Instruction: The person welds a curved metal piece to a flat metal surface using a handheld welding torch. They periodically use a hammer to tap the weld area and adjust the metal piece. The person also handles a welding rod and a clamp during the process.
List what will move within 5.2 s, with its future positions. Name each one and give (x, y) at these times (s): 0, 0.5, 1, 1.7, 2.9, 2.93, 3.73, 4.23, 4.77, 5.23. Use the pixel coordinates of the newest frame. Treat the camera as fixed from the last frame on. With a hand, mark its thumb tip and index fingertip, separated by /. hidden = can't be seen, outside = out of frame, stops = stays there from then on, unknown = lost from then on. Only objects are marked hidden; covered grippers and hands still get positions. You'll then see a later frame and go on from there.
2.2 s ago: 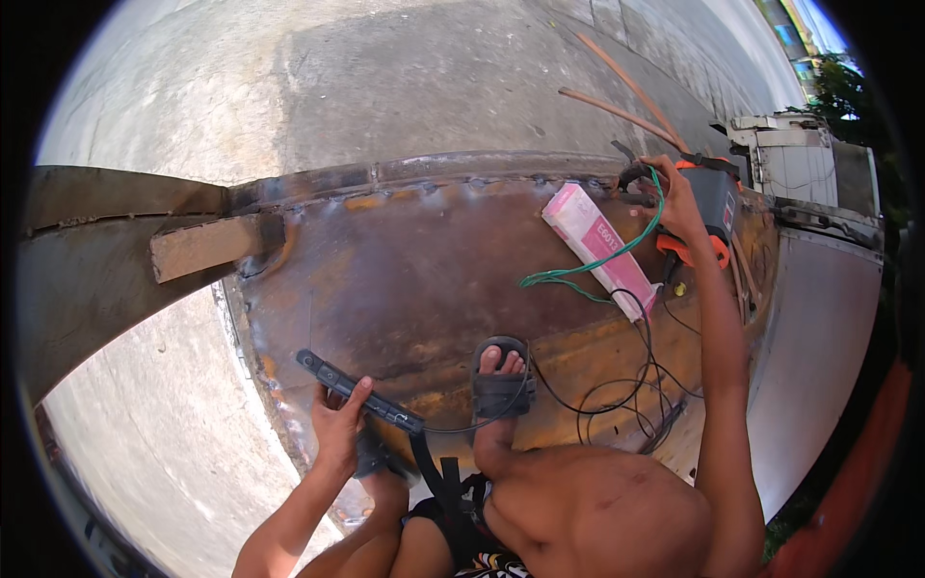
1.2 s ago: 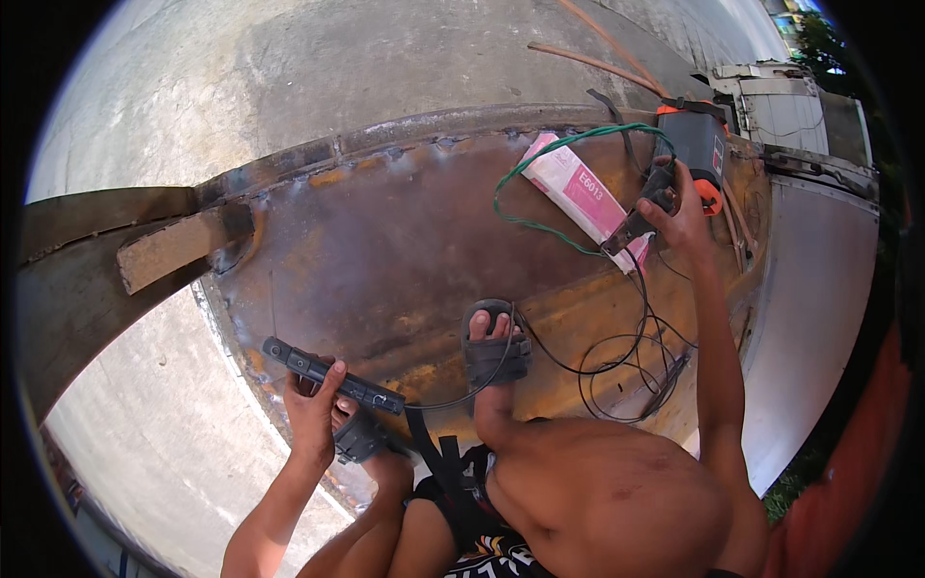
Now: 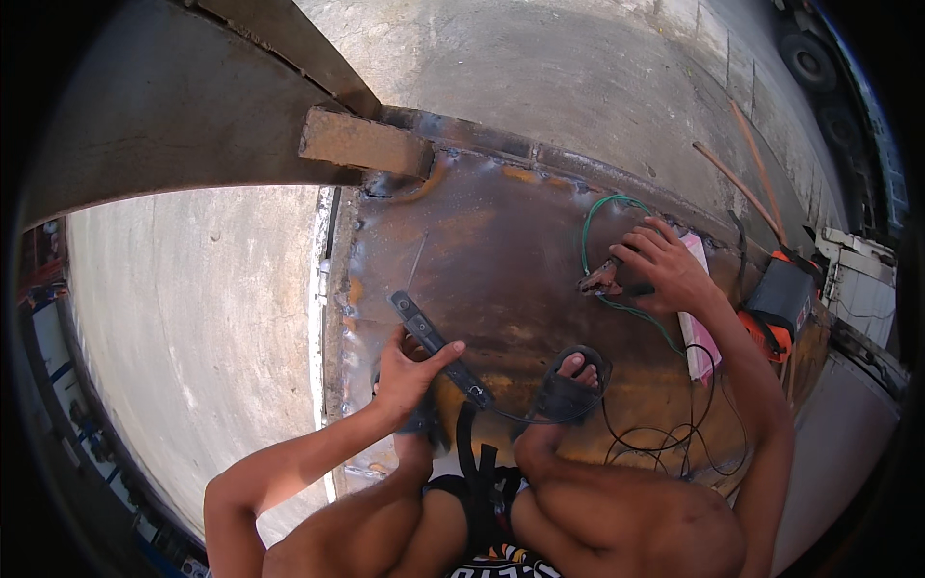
black welding electrode holder with rod: (439, 348) (435, 348) (446, 358) (446, 343) (452, 347) (451, 347) (454, 333) (452, 360) (432, 359) (434, 358)
ground clamp with green wire: (614, 277) (868, 253) (549, 205) (580, 194) (593, 221) (593, 221) (601, 201) (460, 124) (400, 81) (376, 79)
left hand: (460, 344)/(431, 330) (452, 345)/(425, 334) (465, 353)/(434, 337) (466, 339)/(436, 324) (472, 341)/(440, 326) (471, 341)/(439, 325) (479, 331)/(447, 312) (469, 353)/(451, 343) (451, 360)/(432, 346) (454, 355)/(433, 347)
right hand: (642, 292)/(613, 249) (858, 249)/(882, 212) (565, 232)/(556, 174) (576, 257)/(584, 190) (597, 260)/(609, 236) (598, 260)/(609, 233) (638, 195)/(593, 153) (490, 126)/(475, 88) (433, 63)/(419, 52) (406, 65)/(389, 44)

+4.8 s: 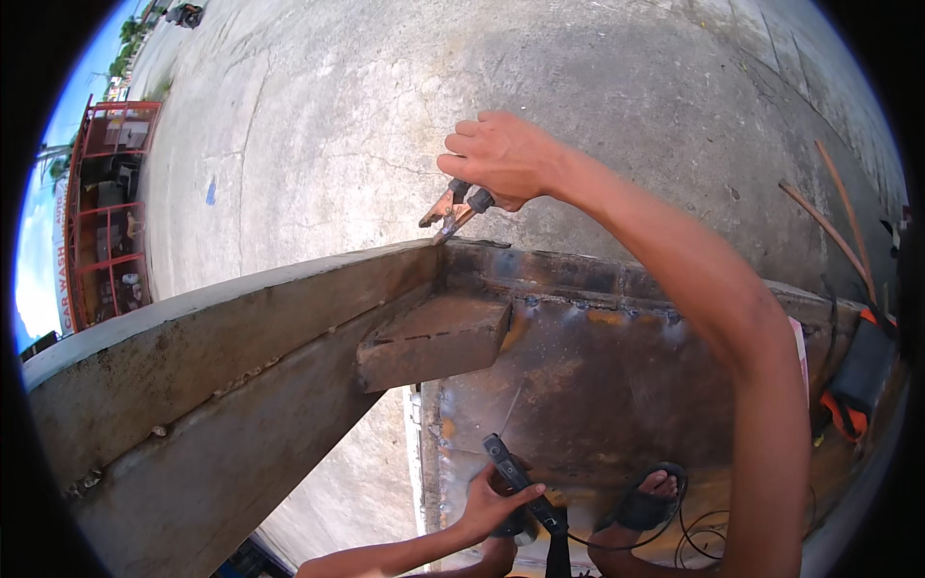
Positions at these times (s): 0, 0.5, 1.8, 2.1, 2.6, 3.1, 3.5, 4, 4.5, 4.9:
black welding electrode holder with rod: (522, 483) (522, 486) (608, 439) (603, 441) (598, 453) (583, 474) (561, 479) (560, 483) (567, 478) (571, 455)
ground clamp with green wire: (458, 204) (431, 205) (743, 209) (693, 222) (663, 251) (596, 253) (594, 258) (592, 267) (615, 236) (620, 222)
left hand: (539, 487)/(523, 467) (542, 485)/(524, 468) (596, 454)/(579, 439) (596, 462)/(571, 449) (589, 469)/(564, 459) (576, 484)/(557, 476) (562, 485)/(545, 476) (563, 492)/(548, 486) (569, 486)/(554, 479) (562, 474)/(562, 471)
right hand: (490, 178)/(470, 170) (460, 184)/(432, 166) (766, 212)/(733, 173) (721, 217)/(690, 199) (683, 241)/(662, 244) (614, 240)/(598, 241) (607, 250)/(587, 257) (609, 258)/(584, 268) (620, 243)/(613, 222) (625, 223)/(627, 211)

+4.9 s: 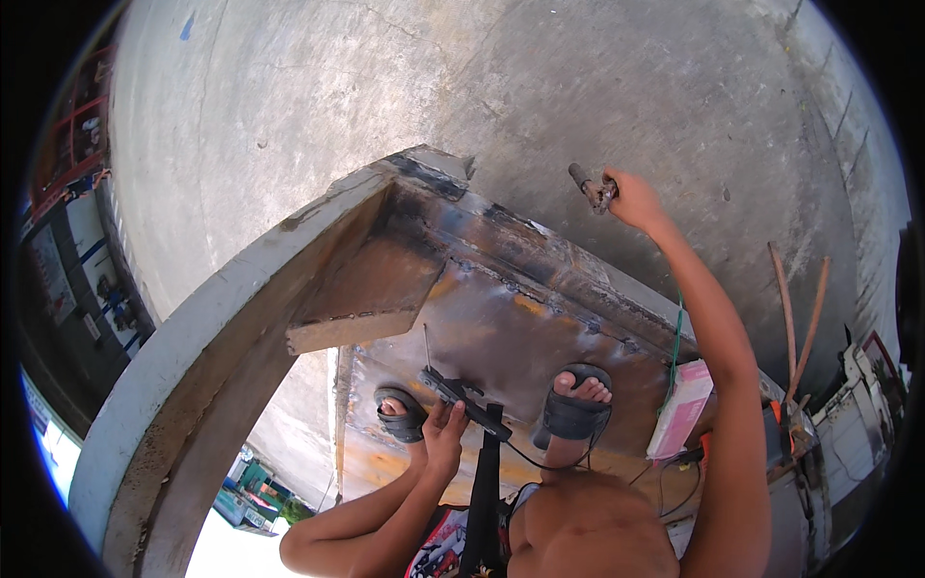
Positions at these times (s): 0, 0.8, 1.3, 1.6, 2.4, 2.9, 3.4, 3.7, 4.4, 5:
black welding electrode holder with rod: (464, 402) (483, 405) (483, 405) (463, 402) (434, 430) (439, 422) (437, 418) (471, 422) (599, 505) (568, 427)
ground clamp with green wire: (597, 191) (610, 218) (613, 232) (597, 194) (551, 215) (564, 224) (553, 224) (553, 224) hidden hidden
left hand: (456, 403)/(457, 398) (629, 250)/(600, 204) (569, 322)/(535, 282) (478, 405)/(474, 402) (449, 429)/(450, 419) (453, 425)/(452, 416) (475, 421)/(475, 421) (513, 414)/(502, 403) (629, 470)/(640, 432) (561, 402)/(582, 381)
right hand: (602, 195)/(610, 184) (646, 236)/(654, 197) (651, 183)/(606, 164) (613, 138)/(598, 154) (559, 164)/(555, 186) (552, 181)/(552, 214) (641, 125)/(639, 140) (597, 383)/(603, 369) (627, 559)/(648, 548) (549, 522)/(542, 523)

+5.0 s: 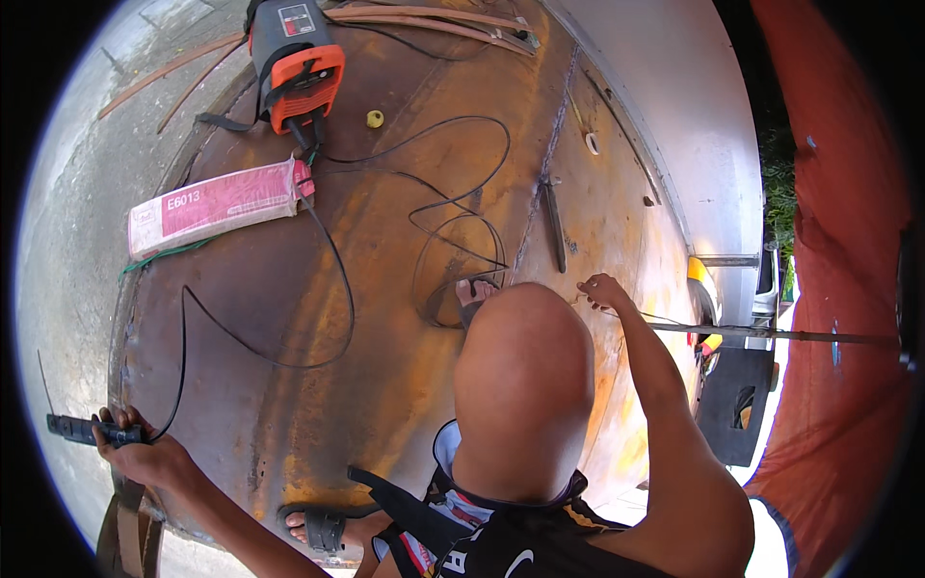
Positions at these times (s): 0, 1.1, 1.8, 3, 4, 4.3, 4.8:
black welding electrode holder with rod: (97, 432) (245, 521) (277, 518) (278, 523) (293, 500) (295, 487) (301, 485)
ball-peen hammer: (554, 220) hidden (113, 459) (115, 459) (180, 481) (140, 551) (129, 530)
left hand: (101, 431)/(101, 409) (278, 513)/(274, 491) (305, 503)/(300, 492) (302, 504)/(298, 495) (318, 481)/(316, 464) (316, 468)/(318, 451) (322, 467)/(327, 450)
right hand: (578, 282)/(588, 289) (479, 139)/(480, 130) (143, 459)/(149, 444) (146, 473)/(158, 456) (207, 479)/(215, 455) (186, 557)/(178, 528) (164, 535)/(159, 499)

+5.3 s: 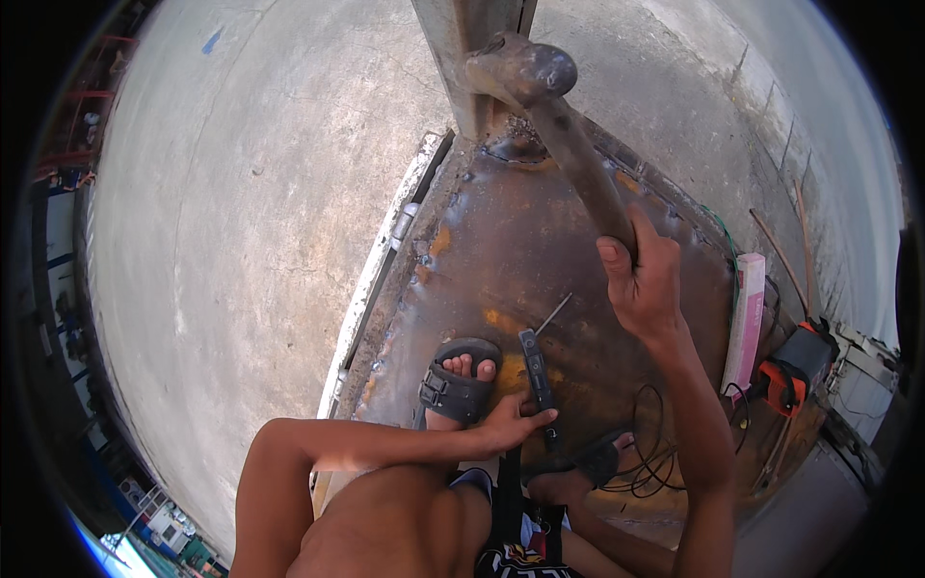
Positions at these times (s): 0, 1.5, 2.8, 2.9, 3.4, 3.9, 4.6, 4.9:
black welding electrode holder with rod: (539, 387) (539, 385) (537, 375) (532, 373) (536, 328) (557, 251) (586, 254) (579, 230)
ball-peen hammer: (567, 142) (549, 170) (560, 235) (586, 267) (660, 284) (670, 287) stops
left hand: (557, 402)/(552, 393) (560, 405)/(554, 397) (553, 403)/(550, 392) (550, 398)/(547, 388) (556, 359)/(548, 347) (577, 293)/(564, 273) (575, 249)/(560, 225) (578, 245)/(558, 213)
right hand: (591, 231)/(612, 227) (559, 231)/(578, 237) (592, 282)/(614, 277) (620, 305)/(641, 298) (678, 318)/(695, 309) (555, 319)/(579, 263) (589, 285)/(607, 248) (579, 258)/(603, 224)

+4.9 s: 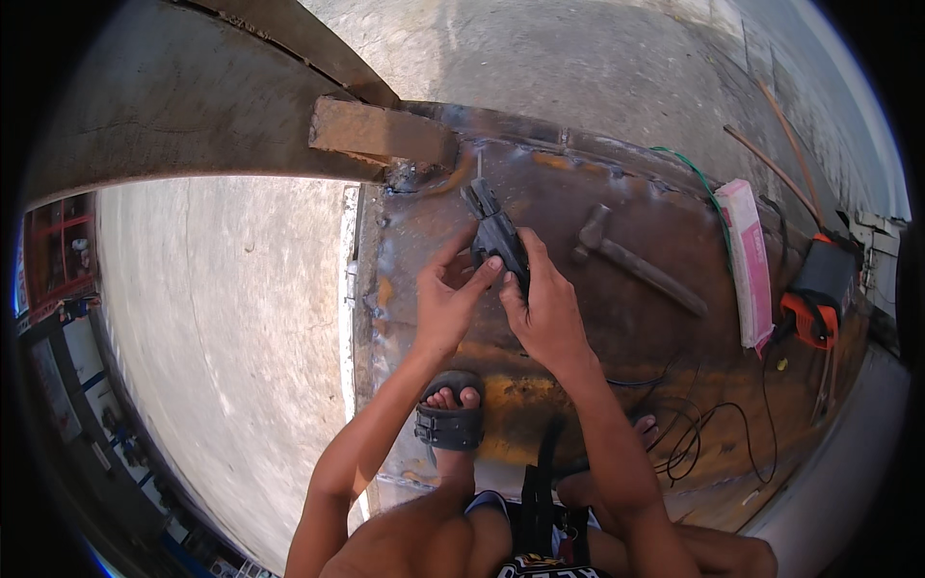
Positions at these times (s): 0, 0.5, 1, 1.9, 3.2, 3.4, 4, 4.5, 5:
black welding electrode holder with rod: (500, 243) (500, 229) (496, 228) (497, 228) (495, 226) (502, 222) stops
right hand: (507, 274)/(523, 227) (506, 248)/(519, 214) (501, 245)/(515, 215) (501, 245)/(514, 216) (499, 245)/(512, 217) (508, 236)/(508, 219) (508, 235)/(517, 208) (504, 234)/(512, 210) (503, 234)/(509, 211)

